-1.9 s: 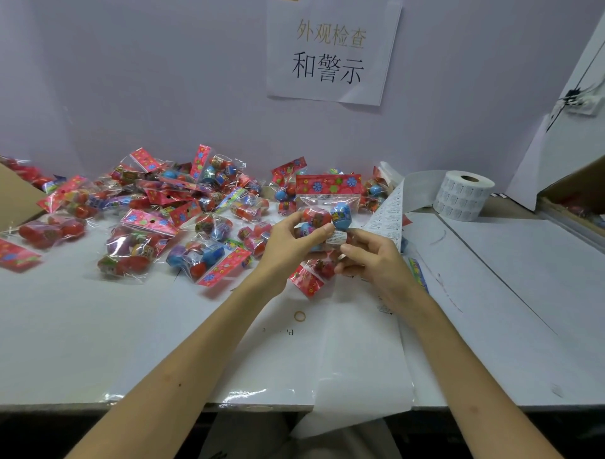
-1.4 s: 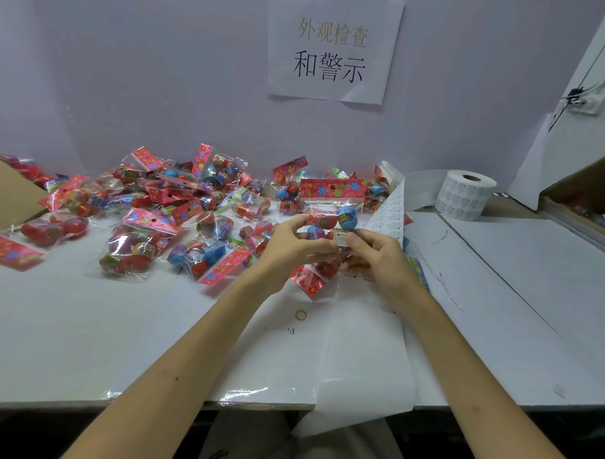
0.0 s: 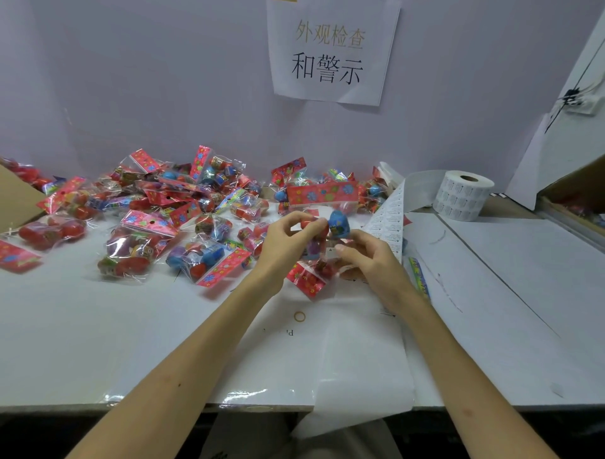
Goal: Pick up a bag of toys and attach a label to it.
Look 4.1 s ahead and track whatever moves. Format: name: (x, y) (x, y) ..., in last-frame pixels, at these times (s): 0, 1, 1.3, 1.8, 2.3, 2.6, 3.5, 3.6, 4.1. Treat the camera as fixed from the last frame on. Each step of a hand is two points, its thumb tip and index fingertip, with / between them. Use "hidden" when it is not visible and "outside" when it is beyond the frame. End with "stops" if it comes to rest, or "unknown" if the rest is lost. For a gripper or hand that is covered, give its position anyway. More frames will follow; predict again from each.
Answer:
bag of blue and red toys with red header: (324, 218) (349, 227) (355, 247) (349, 244) (334, 221) (361, 230) (517, 171) (578, 161) hidden
left hand: (324, 219)/(321, 227) (316, 221)/(338, 245) (333, 238)/(330, 230) (327, 234)/(327, 229) (323, 229)/(320, 211) (308, 238)/(327, 225) (319, 232)/(320, 229) (321, 231)/(321, 229) (307, 242)/(307, 235)
right hand: (337, 247)/(330, 236) (365, 229)/(358, 224) (371, 235)/(363, 214) (372, 230)/(369, 225) (389, 213)/(367, 219) (370, 239)/(380, 215) (517, 182)/(517, 176) (552, 193)/(555, 189) (422, 181)/(415, 176)

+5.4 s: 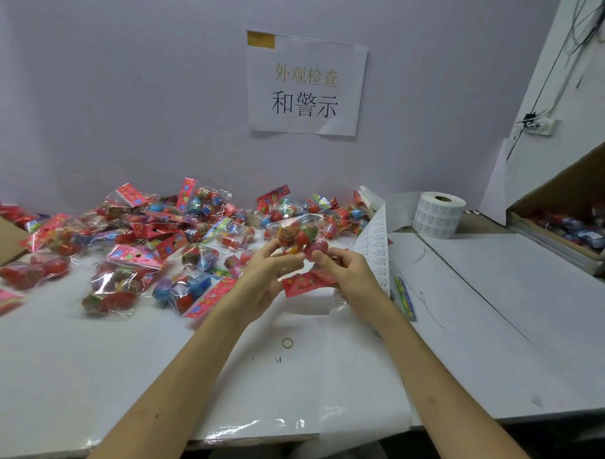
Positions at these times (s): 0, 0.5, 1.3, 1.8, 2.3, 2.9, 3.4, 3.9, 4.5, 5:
bag of red toys with red header: (304, 251) (290, 255) (306, 244) (306, 250) (299, 239) (311, 235) (308, 241) (315, 253) (286, 266) (286, 266)
white label backing strip: (364, 331) (364, 331) (364, 331) (364, 331) (364, 331) (364, 331) (364, 331) (364, 331) (362, 317) (356, 308)
left hand: (305, 261)/(306, 242) (287, 250)/(292, 244) (302, 243)/(308, 261) (306, 243)/(313, 264) (296, 249)/(299, 243) (291, 234)/(298, 244) (306, 260)/(305, 252) (310, 270)/(308, 259) (285, 262)/(270, 226) (331, 285)/(332, 261)
right hand: (312, 251)/(307, 254) (297, 260)/(294, 262) (316, 250)/(311, 252) (320, 246)/(314, 258) (340, 238)/(334, 242) (334, 241)/(325, 239) (317, 258)/(317, 239) (322, 270)/(321, 245) (368, 259)/(376, 248) (356, 258)/(351, 258)

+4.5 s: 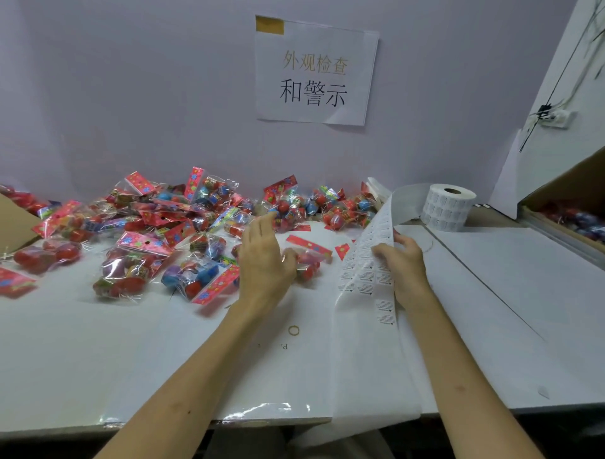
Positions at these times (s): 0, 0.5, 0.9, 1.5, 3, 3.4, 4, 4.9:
bag of red toys with red header: (306, 259) (306, 259) (306, 259) (306, 259) (306, 259) (306, 259) (306, 259) (281, 223)
white label backing strip: (369, 308) (363, 298) (358, 297) (348, 304) (354, 320) stops
small white label sticker: hidden hidden hidden (334, 259) (332, 246) (330, 253) hidden hidden
left hand: (292, 251)/(278, 216) (338, 276)/(339, 251) (336, 272)/(338, 258) (343, 265)/(334, 253) (307, 227)/(319, 221) (316, 234)/(321, 222) (290, 252)/(280, 240) (298, 246)/(290, 234)
right hand: (375, 250)/(383, 240) (364, 248)/(359, 249) (365, 257)/(358, 257) (346, 258)/(335, 253) (372, 231)/(371, 230) (336, 253)/(339, 245) (327, 261)/(328, 229) (325, 261)/(332, 218)

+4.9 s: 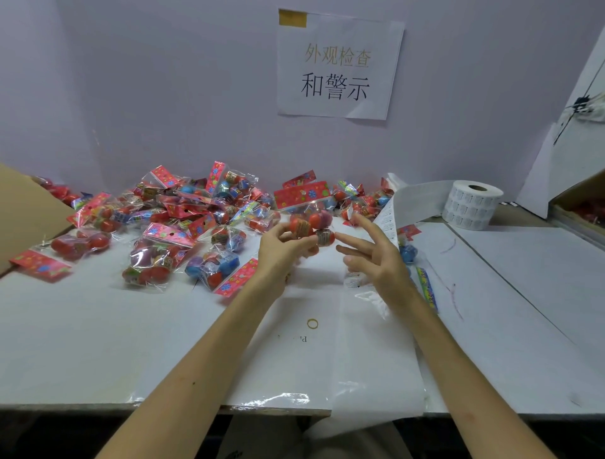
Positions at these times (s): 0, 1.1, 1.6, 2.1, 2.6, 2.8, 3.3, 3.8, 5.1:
bag of red toys with red header: (307, 216) (303, 223) (299, 226) (311, 225) (331, 228) (333, 230) (335, 228) (330, 226) (331, 231)
small white label sticker: hidden (327, 225) (325, 226) (335, 232) (348, 247) (349, 245) (345, 244) (343, 243) (344, 249)
left hand: (317, 240)/(309, 228) (312, 217)/(310, 218) (312, 223)/(308, 223) (322, 228)/(318, 224) (339, 236)/(340, 231) (336, 231)/(340, 231) (351, 250)/(341, 229) (344, 256)/(333, 230) (342, 242)/(333, 231)
right hand: (345, 256)/(352, 213) (356, 237)/(331, 226) (343, 248)/(329, 225) (343, 245)/(346, 230) (347, 241)/(343, 237) (352, 236)/(341, 238) (352, 237)/(345, 237) (349, 254)/(344, 237) (349, 244)/(342, 245)

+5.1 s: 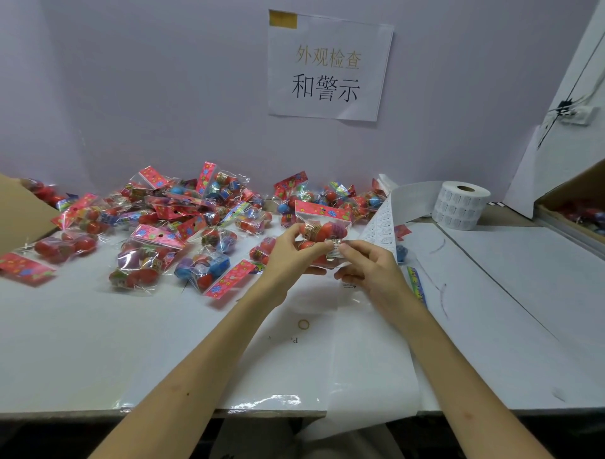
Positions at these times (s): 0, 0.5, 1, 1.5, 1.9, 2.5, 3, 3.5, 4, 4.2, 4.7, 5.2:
bag of red toys with red header: (321, 232) (323, 232) (322, 232) (322, 232) (324, 231) (347, 253) (351, 261) (339, 265) (351, 272) (391, 222) hidden hidden
small white label sticker: (335, 249) (338, 250) (337, 247) (334, 247) (337, 256) (352, 283) (352, 289) (336, 295) (339, 297) hidden hidden hidden
left hand: (333, 242)/(324, 232) (333, 245)/(326, 234) (335, 243)/(326, 233) (334, 260)/(323, 239) (330, 262)/(325, 235) (349, 272)/(344, 257) (352, 263)/(346, 260) (331, 255)/(340, 262) (349, 252)/(342, 243) (325, 231)/(323, 230) (302, 225)/(313, 232) (314, 250)/(305, 236)
right hand: (340, 244)/(333, 245) (334, 259)/(335, 246) (341, 248)/(333, 244) (342, 252)/(350, 233) (344, 256)/(351, 237) (350, 243)/(351, 236) (348, 252)/(353, 238) (348, 247)/(350, 245) (351, 255)/(348, 254) (401, 219)/(399, 214) (475, 217)/(467, 211) (343, 194)/(350, 176)

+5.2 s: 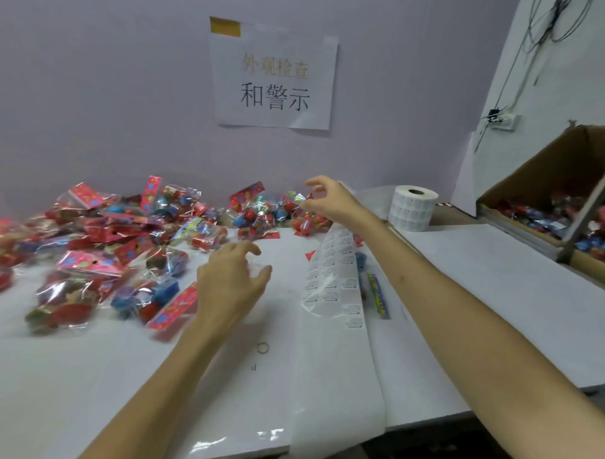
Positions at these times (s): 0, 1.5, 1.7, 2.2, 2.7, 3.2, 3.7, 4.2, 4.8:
bag of toys with green-blue header: (225, 270) (225, 270) (225, 270) (225, 270) (225, 270) (235, 344) (243, 321) (267, 246) (267, 242)
heap of bagged toys: (132, 234) (207, 213) (207, 214) (215, 240) (222, 255) (194, 258) stops
left hand: (273, 265)/(262, 251) (198, 248)/(177, 206) (215, 254)/(195, 209) (241, 285)/(219, 231) (236, 278)/(223, 229) (218, 229)/(221, 228) (194, 230)/(202, 227) (249, 252)/(253, 246) (248, 262)/(250, 248)
right hand: (301, 203)/(307, 184) (233, 216)/(250, 197) (229, 220)/(248, 202) (237, 249)/(248, 222) (260, 234)/(264, 218) (235, 328)/(243, 316) (240, 319)/(231, 280) (271, 250)/(278, 229) (300, 236)/(297, 227)

